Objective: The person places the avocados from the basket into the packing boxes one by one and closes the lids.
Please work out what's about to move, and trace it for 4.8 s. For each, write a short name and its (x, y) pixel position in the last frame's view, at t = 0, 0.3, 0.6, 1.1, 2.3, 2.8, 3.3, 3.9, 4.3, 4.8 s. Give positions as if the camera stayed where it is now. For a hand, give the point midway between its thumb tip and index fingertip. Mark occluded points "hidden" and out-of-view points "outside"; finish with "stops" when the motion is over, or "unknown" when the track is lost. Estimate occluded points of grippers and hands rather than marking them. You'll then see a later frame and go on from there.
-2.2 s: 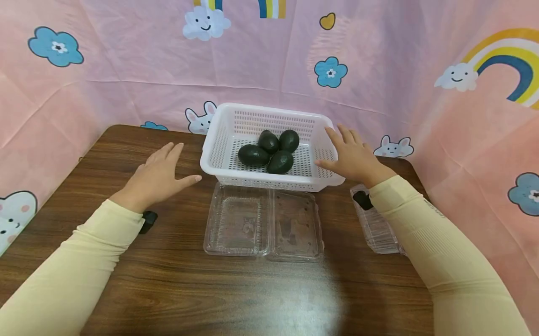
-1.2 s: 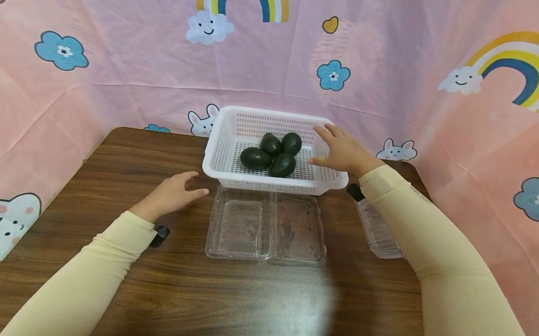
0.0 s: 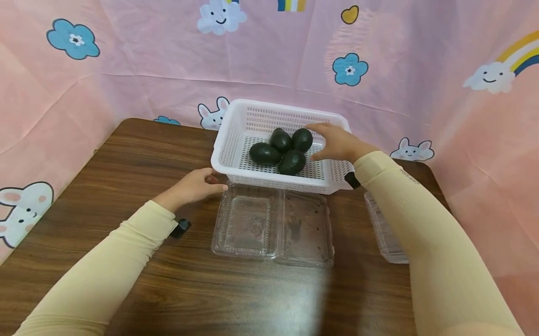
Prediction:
dark green avocado: (291, 163) (291, 163) (291, 163) (291, 163) (289, 164) (288, 165) (289, 164) (293, 156) (300, 149) (306, 146)

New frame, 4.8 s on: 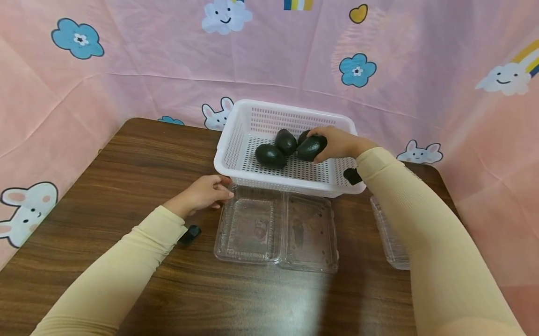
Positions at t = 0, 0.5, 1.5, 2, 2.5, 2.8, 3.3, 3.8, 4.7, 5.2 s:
dark green avocado: (312, 147) (317, 146) (315, 156) (309, 165) (303, 173) (298, 179) (288, 187) (280, 196) (265, 204) (258, 208)
right hand: (302, 149) (307, 147) (306, 156) (300, 164) (294, 172) (289, 177) (279, 185) (271, 194) (257, 202) (249, 207)

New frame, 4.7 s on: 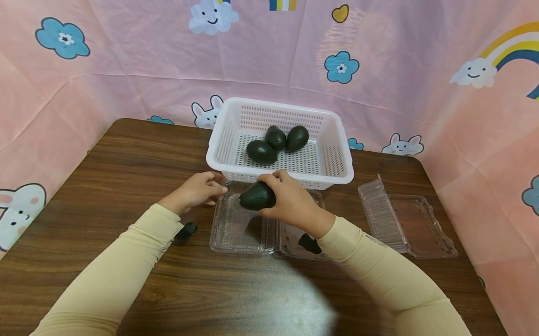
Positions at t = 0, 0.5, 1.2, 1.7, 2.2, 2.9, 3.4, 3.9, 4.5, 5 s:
dark green avocado: (258, 197) (251, 201) (244, 205) (243, 204) stops
right hand: (249, 196) (242, 201) (237, 204) stops

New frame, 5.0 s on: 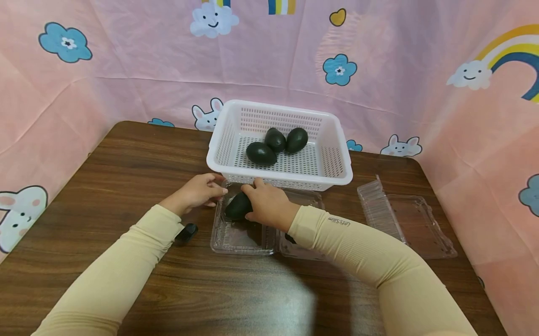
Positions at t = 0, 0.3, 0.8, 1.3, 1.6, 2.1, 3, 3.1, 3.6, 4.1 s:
right hand: (235, 203) (236, 204) (237, 207) (237, 207) (238, 204) (240, 194) (257, 163) (257, 162) (266, 149) (272, 139)

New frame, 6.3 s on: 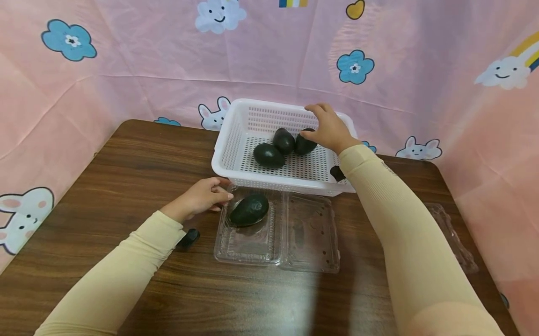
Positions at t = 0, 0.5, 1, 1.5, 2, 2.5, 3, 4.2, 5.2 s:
right hand: (295, 120) (297, 125) (297, 130) (296, 134) (292, 138) (293, 142) (294, 144) (298, 149) (300, 144)

